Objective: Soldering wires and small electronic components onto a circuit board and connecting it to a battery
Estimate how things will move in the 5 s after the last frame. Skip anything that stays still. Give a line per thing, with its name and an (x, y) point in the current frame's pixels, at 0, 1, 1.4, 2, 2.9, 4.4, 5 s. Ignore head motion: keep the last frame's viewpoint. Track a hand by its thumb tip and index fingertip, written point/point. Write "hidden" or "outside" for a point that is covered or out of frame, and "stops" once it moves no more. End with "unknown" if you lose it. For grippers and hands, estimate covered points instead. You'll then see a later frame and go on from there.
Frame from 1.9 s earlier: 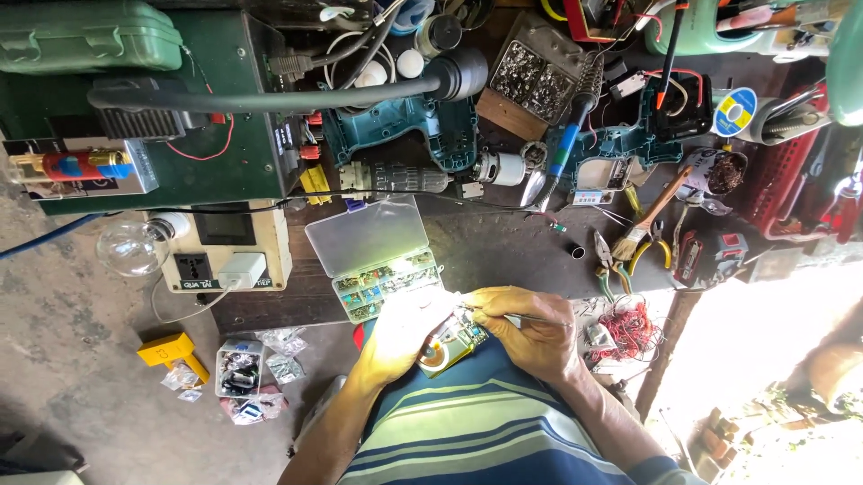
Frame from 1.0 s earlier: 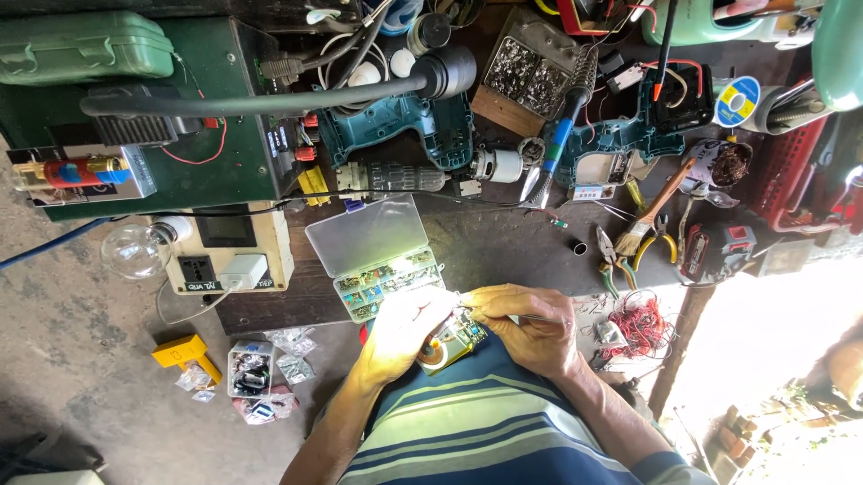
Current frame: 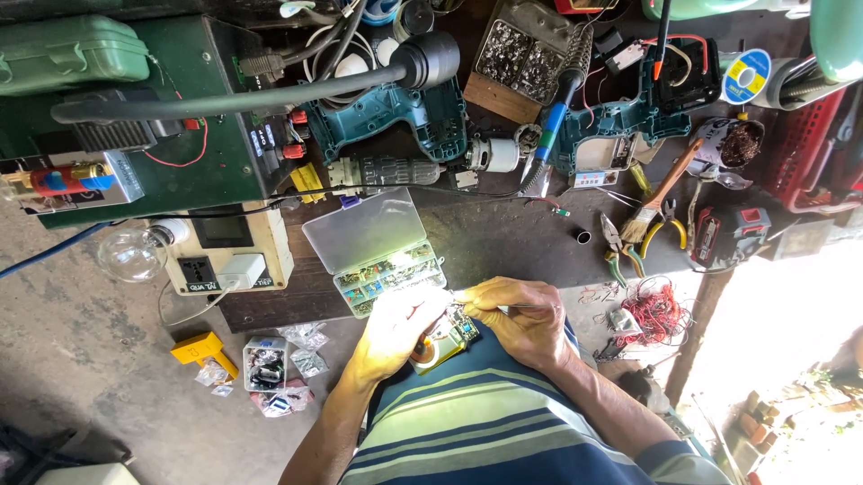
metal tweezers: (502, 309) (528, 293) (514, 291) (516, 296) (521, 290) (541, 320) (547, 321)
right hand: (462, 309)/(472, 306) (488, 303)/(505, 285) (480, 305)/(499, 285) (476, 306)/(498, 290) (478, 303)/(495, 289) (483, 314)/(491, 314) (486, 313)/(491, 318)

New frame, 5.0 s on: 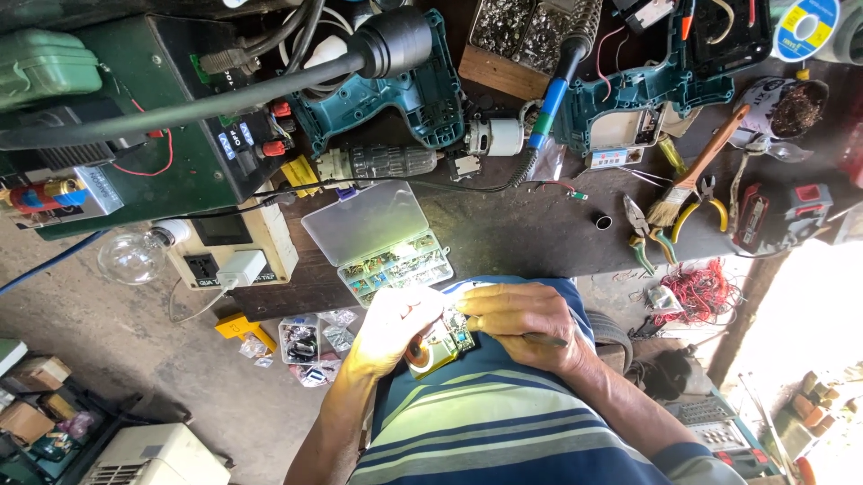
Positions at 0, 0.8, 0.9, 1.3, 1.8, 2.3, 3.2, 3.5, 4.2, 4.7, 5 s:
metal tweezers: (531, 335) (536, 341) (535, 341) (535, 346) (530, 337) (530, 315) (536, 293) (520, 308) (513, 309) (521, 311) (528, 325)
right hand: (466, 325)/(469, 331) (474, 329)/(473, 331) (475, 330)/(474, 332) (477, 332)/(471, 337) (474, 329)/(475, 334) (469, 324)/(478, 319) (490, 303)/(506, 286) (473, 326)/(489, 304) (467, 332)/(481, 308) (477, 326)/(482, 307) (472, 339)/(485, 325)

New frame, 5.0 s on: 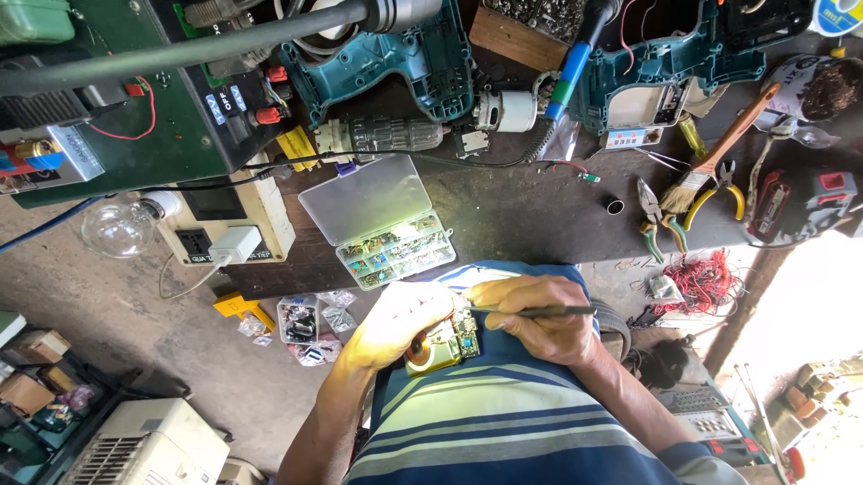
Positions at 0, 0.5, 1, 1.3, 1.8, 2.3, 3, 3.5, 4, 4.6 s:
small circuit board with yellow-edged battery: (444, 341) (443, 339) (443, 342) (442, 343) (441, 342) (443, 342) (420, 332) (434, 307) (482, 311) (480, 312)
metal tweezers: (537, 311) (531, 327) (538, 335) (541, 346) (539, 332) (543, 315) hidden hidden hidden hidden
left hand: (447, 302)/(452, 315) (445, 302)/(446, 322) (446, 302)/(442, 325) (443, 303)/(444, 324) (442, 304)/(443, 321) (453, 310)/(454, 329) (416, 308)/(422, 314) (438, 310)/(431, 307) (467, 313)/(459, 299) (469, 320)/(460, 317)
right hand: (477, 324)/(490, 310) (470, 325)/(483, 319) (472, 328)/(479, 325) (477, 331)/(476, 334) (474, 326)/(481, 322) (487, 325)/(493, 311) (507, 308)/(509, 297) (510, 271)/(495, 265) (499, 321)/(496, 322) (493, 322)/(501, 285)

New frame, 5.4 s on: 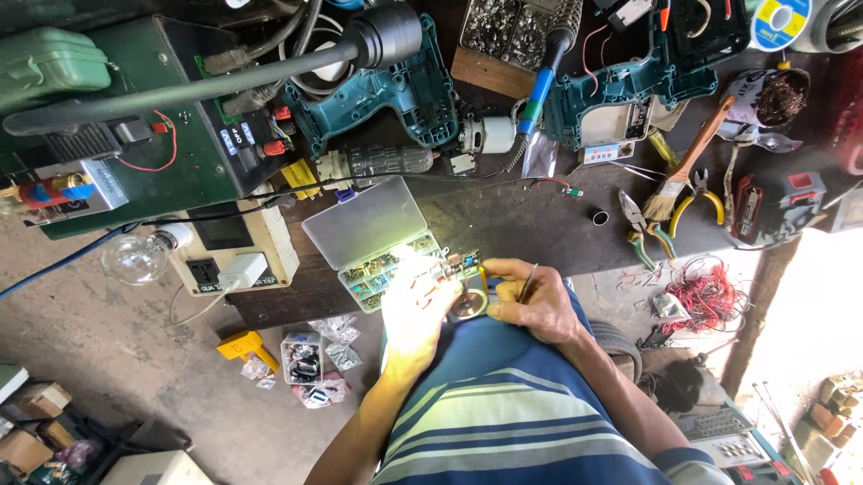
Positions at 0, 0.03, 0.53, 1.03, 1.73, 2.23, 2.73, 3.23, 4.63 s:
metal tweezers: (527, 283) (526, 284) (523, 286) (505, 319) (527, 258) (512, 260) (510, 274) stops
left hand: (453, 287)/(438, 266) (453, 286)/(442, 266) (441, 279)/(442, 274) (481, 302)/(506, 280) (453, 285)/(471, 285) (460, 287)/(467, 283) (429, 288)/(432, 269) (432, 290)/(436, 269) (434, 283)/(438, 267)
right hand: (491, 309)/(486, 266) (491, 310)/(486, 267) (485, 294)/(489, 280) (482, 298)/(490, 294) (495, 265)/(488, 270) (482, 276)/(478, 271) (487, 272)/(482, 274) (483, 275)/(482, 274) (477, 274)/(483, 277)

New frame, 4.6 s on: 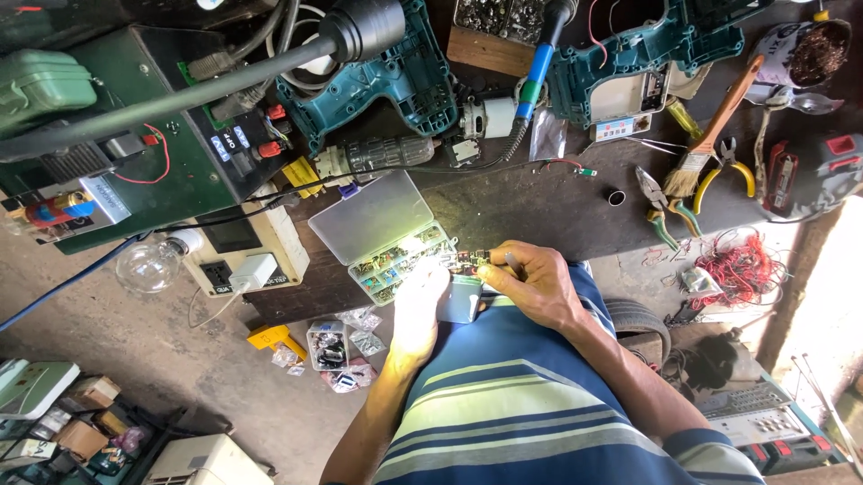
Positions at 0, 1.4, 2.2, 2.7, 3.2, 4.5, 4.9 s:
small circuit board with yellow-edged battery: (461, 287) (461, 288) (460, 289) (459, 287) (459, 284) (526, 249) (529, 257)
metal tweezers: (514, 264) (521, 267) (521, 271) (523, 265) (554, 218) (606, 212) (606, 212)
left hand: (442, 277)/(446, 260) (442, 279)/(445, 257) (444, 279)/(443, 254) (439, 269)/(449, 258) (447, 280)/(454, 260) (526, 263)/(534, 255) (539, 274)/(532, 265)
right hand: (483, 269)/(489, 273) (486, 272)/(485, 248) (484, 277)/(482, 251) (490, 273)/(484, 237) (547, 228)/(554, 208) (594, 251)/(593, 244) (662, 263)/(666, 251)

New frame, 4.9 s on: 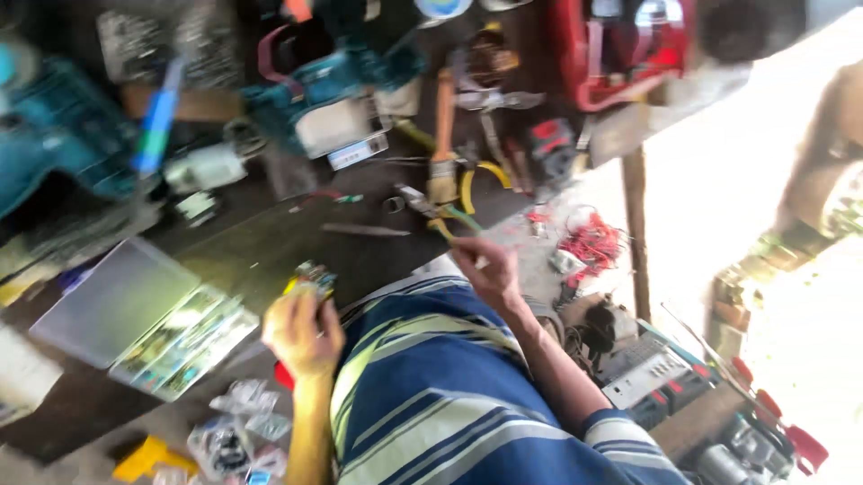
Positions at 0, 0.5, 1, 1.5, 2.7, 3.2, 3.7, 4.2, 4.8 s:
small circuit board with yellow-edged battery: (309, 283) (335, 269) (335, 269) (329, 268) (316, 273) (314, 273) (315, 273) (322, 269) (326, 314)
wooden-handled soldering iron: (581, 151) (611, 145) (624, 207) (518, 223) (453, 252) (457, 257) (457, 253) (459, 251) (466, 244)
left hand: (326, 297)/(313, 290) (330, 277)/(322, 272) (326, 266)/(324, 264) (350, 281)/(339, 279) (342, 283)/(334, 283) (341, 287)/(333, 285) (338, 289)/(330, 286) (348, 279)/(299, 266) (330, 324)/(322, 290)
right hand: (454, 254)/(453, 242) (595, 161)/(601, 163) (605, 231)/(605, 213) (524, 267)/(517, 230) (481, 278)/(468, 243) (479, 282)/(468, 244) (483, 279)/(468, 244) (477, 285)/(469, 244) (482, 278)/(473, 243)

